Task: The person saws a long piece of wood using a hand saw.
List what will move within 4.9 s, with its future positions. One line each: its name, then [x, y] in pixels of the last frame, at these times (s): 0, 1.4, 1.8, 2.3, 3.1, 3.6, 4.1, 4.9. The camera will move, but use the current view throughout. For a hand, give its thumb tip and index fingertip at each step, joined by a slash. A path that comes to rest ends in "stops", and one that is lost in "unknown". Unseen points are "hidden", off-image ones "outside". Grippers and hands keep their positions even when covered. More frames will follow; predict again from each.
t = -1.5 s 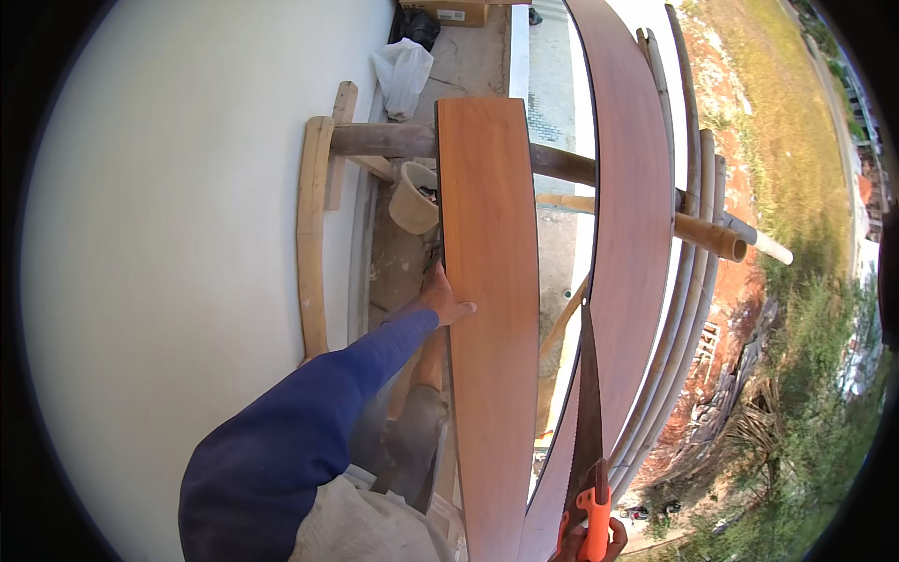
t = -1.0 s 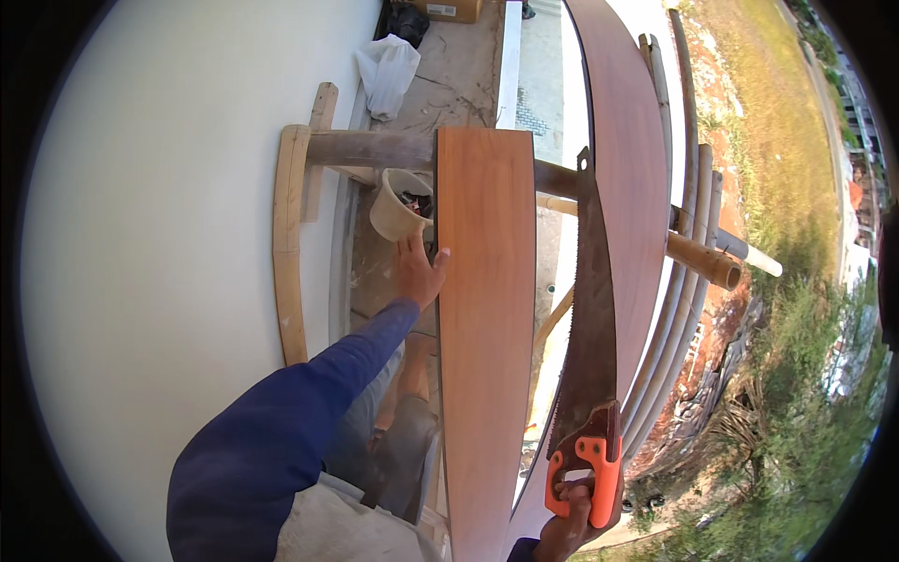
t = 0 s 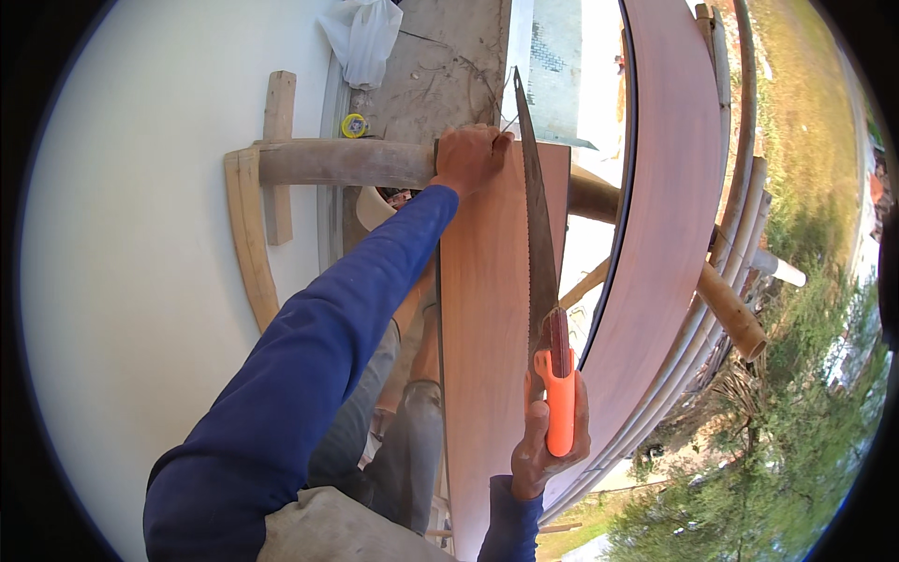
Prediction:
hand saw with orange handle: [545, 281] [532, 295] [560, 296] [531, 289] [529, 277] [523, 203] [546, 278] [534, 294]
long brown wood-grain plank: [489, 337] [484, 333] [488, 329] [485, 324] [481, 318] [478, 319] [491, 327] [487, 329]
right hand: [541, 401]/[575, 373] [529, 401]/[557, 374] [547, 404]/[575, 378] [524, 394]/[552, 367] [526, 373]/[549, 345] [521, 274]/[550, 251] [539, 383]/[575, 358] [529, 403]/[559, 378]

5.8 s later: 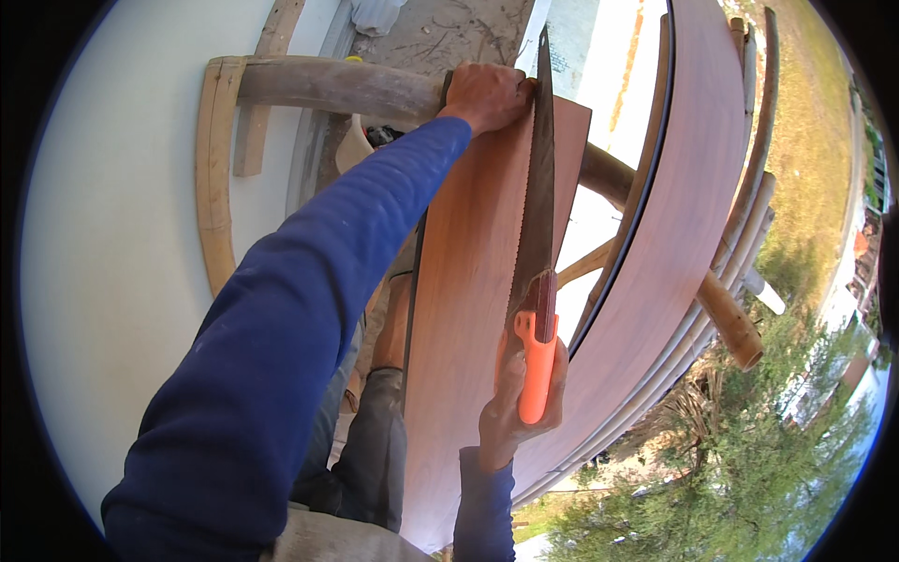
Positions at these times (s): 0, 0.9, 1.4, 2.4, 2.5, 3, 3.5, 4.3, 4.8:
hand saw with orange handle: [537, 239] [548, 170] [537, 277] [545, 194] [539, 176] [554, 112] [553, 254] [555, 202] [558, 128]
long brown wood-grain plank: [466, 298] [470, 301] [468, 300] [471, 304] [467, 305] [467, 290] [477, 279] [473, 285] [467, 278]
left hand: [530, 85]/[513, 90] [527, 93]/[519, 96] [534, 85]/[520, 92] [534, 89]/[514, 97] [529, 91]/[509, 100] [535, 89]/[514, 98] [543, 58]/[524, 66] stops
right hand: [521, 355]/[556, 330] [547, 269]/[589, 244] [518, 406]/[560, 383] [536, 305]/[580, 274] [532, 279]/[573, 250] [550, 195]/[586, 169] [530, 404]/[582, 379] [546, 325]/[592, 297] [547, 207]/[584, 187]

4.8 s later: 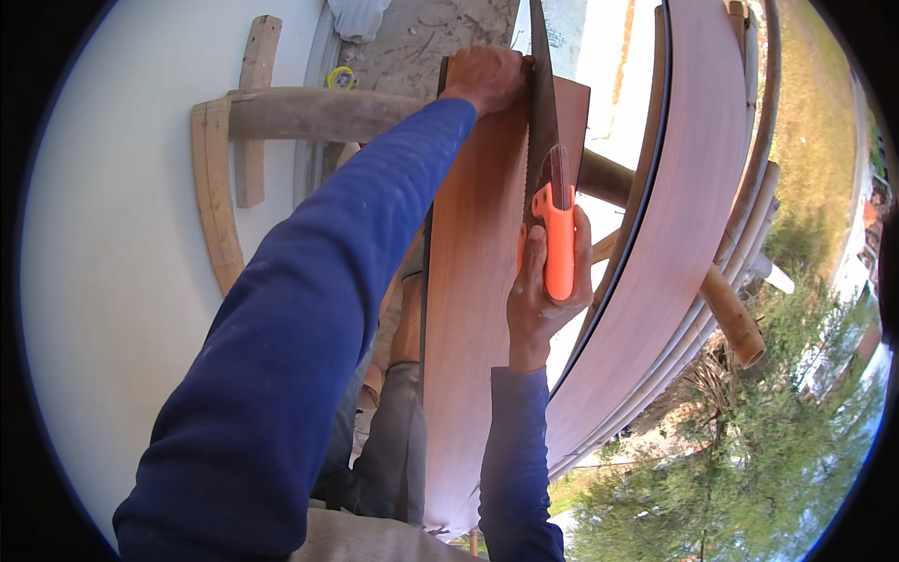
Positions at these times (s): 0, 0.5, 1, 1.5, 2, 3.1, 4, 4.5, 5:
hand saw with orange handle: [546, 148] [552, 195] [541, 281] [531, 281] [540, 259] [541, 162] [554, 127] [553, 283] [548, 198]
left hand: [527, 65]/[506, 73] [529, 67]/[506, 78] [526, 59]/[503, 71] [481, 63]/[432, 69] [490, 37]/[438, 51] [486, 41]/[438, 56] [489, 56]/[444, 67] [493, 45]/[448, 57] [488, 45]/[444, 61]
right hand: [539, 231]/[575, 206] [553, 302]/[595, 273] [528, 410]/[561, 381] [508, 398]/[550, 377] [526, 383]/[573, 356] [538, 252]/[572, 227] [549, 224]/[590, 197] [534, 435]/[577, 398] [546, 314]/[582, 286]

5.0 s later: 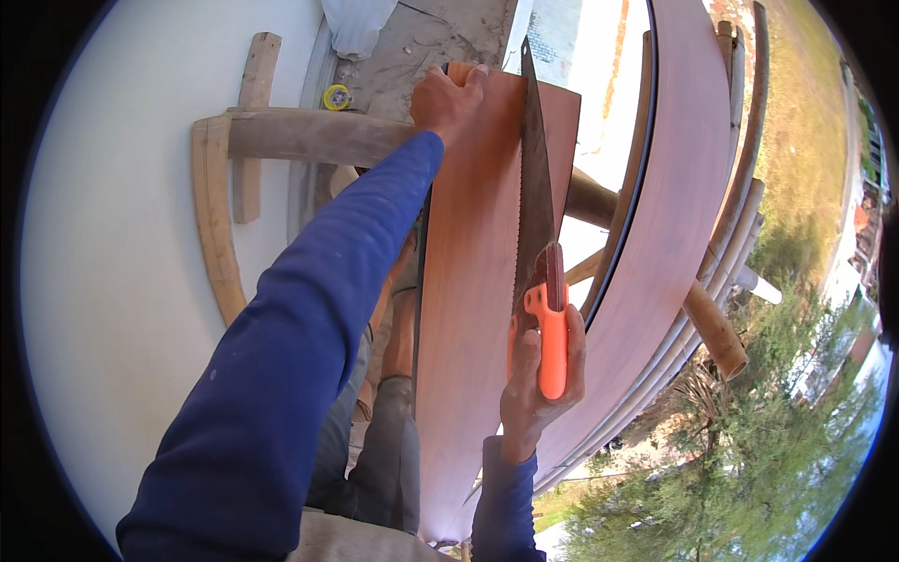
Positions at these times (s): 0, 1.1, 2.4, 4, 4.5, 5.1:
hand saw with orange handle: [537, 225] [523, 87] [510, 298] [544, 147] [551, 136] [527, 341]
long brown wood-grain plank: [471, 295] [447, 262] [458, 300] [462, 288] [475, 289] [473, 300]
left hand: [486, 72]/[443, 85] [462, 68]/[413, 46] [486, 96]/[450, 53] [531, 65]/[510, 68] [523, 72]/[506, 81] [542, 78]/[505, 78]
right hand: [533, 333]/[567, 307] [512, 147]/[548, 122] [490, 420]/[528, 389] [522, 219]/[568, 186] [549, 184]/[585, 159] [497, 491]/[541, 466]

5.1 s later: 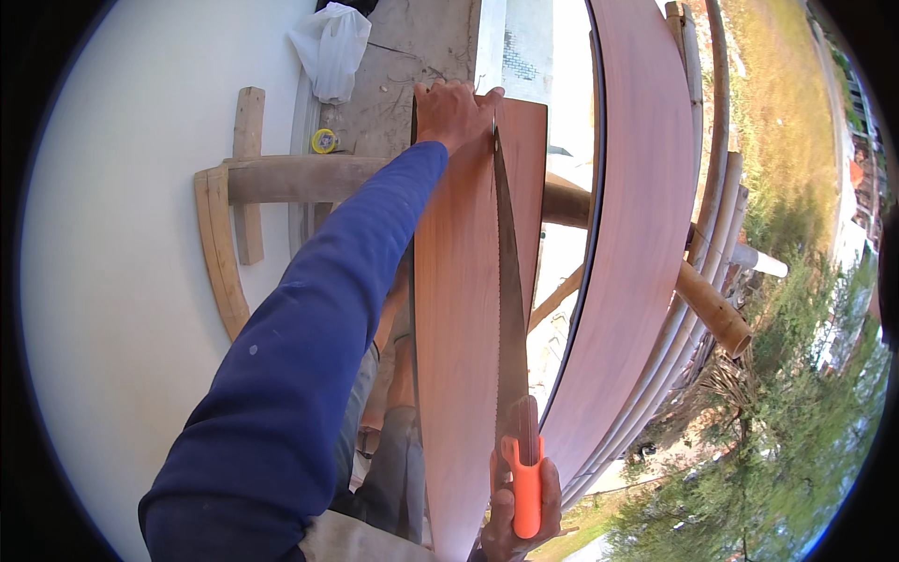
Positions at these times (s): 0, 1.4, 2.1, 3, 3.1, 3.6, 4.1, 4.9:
hand saw with orange handle: [513, 344] [518, 192] [524, 207] [529, 151] [534, 150] [516, 162] [519, 166] [560, 455]
long brown wood-grain plank: [466, 316] [468, 287] [476, 289] [487, 287] [489, 285] [470, 291] [473, 294] [487, 336]
left hand: [499, 96]/[467, 102] [517, 62]/[476, 59] [529, 85]/[487, 85] [486, 125]/[425, 119] [488, 125]/[427, 118] [477, 134]/[419, 124] [486, 139]/[461, 105] [469, 253]/[420, 217]
right hand: [499, 492]/[542, 464] [522, 272]/[550, 242] [529, 293]/[562, 262] [542, 143]/[554, 139] [546, 139]/[559, 134] [520, 212]/[550, 195] [521, 227]/[544, 205] [531, 545]/[567, 516]

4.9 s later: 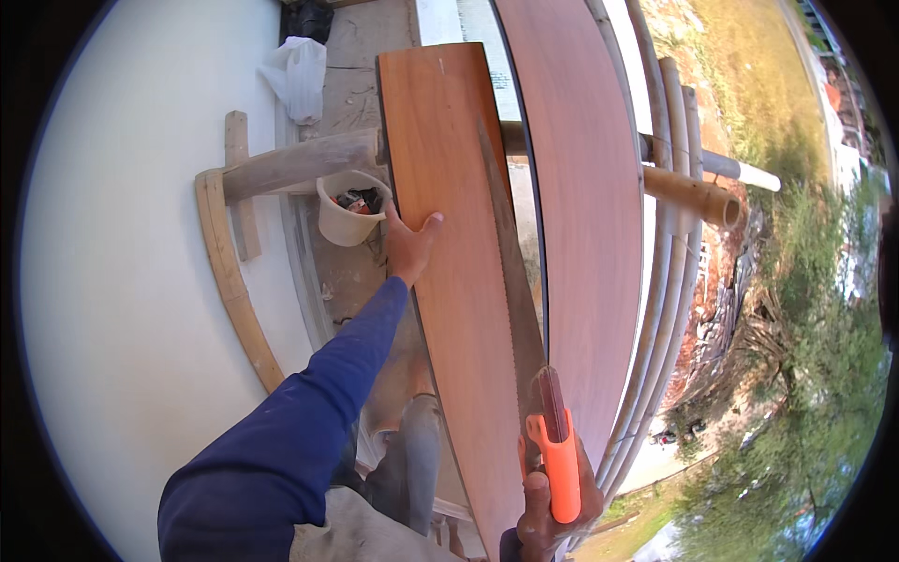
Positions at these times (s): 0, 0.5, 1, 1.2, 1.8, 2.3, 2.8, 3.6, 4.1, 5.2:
hand saw with orange handle: [528, 344] [529, 514] [494, 446] [465, 421] [468, 413] [473, 413] [461, 408] [421, 360] [421, 336] [433, 346]
long brown wood-grain plank: [468, 288] [464, 422] [433, 328] [430, 342] [450, 358] [455, 368] [445, 347] [445, 343] [446, 345] [445, 352]
left hand: [424, 213]/[376, 197] [402, 177]/[365, 155] [410, 267]/[364, 237] [398, 303]/[350, 276] [409, 297]/[362, 268] [399, 275]/[381, 274] [385, 238]/[369, 243] [392, 234]/[374, 242] stops
right hand: [526, 468]/[570, 429] [468, 556]/[497, 530] [489, 532]/[518, 503] [484, 518]/[509, 491] [490, 513]/[519, 478] [500, 507]/[526, 473] [481, 511]/[515, 471] [447, 435]/[480, 389] [445, 390]/[462, 351] [449, 393]/[475, 352]

